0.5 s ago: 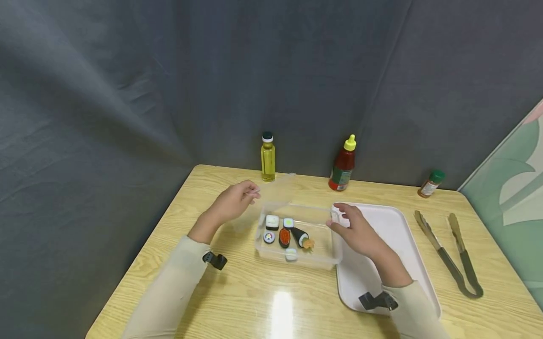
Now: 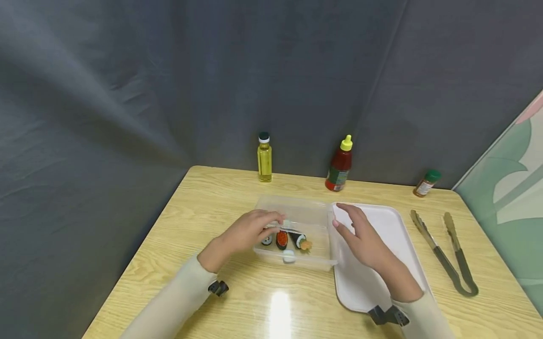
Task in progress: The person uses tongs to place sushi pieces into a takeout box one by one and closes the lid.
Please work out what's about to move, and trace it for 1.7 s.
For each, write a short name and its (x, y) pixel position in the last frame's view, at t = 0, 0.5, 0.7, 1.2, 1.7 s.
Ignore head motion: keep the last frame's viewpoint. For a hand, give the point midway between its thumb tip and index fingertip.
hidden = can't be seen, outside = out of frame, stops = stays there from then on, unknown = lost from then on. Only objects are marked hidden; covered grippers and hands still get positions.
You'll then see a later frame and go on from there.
clear plastic takeout box lid: (293, 218) (295, 230) (295, 231) (294, 231) hidden
left hand: (287, 229) (294, 251) (291, 222) (286, 217) unknown
right hand: (341, 213) (326, 233) (319, 226) (313, 227) unknown

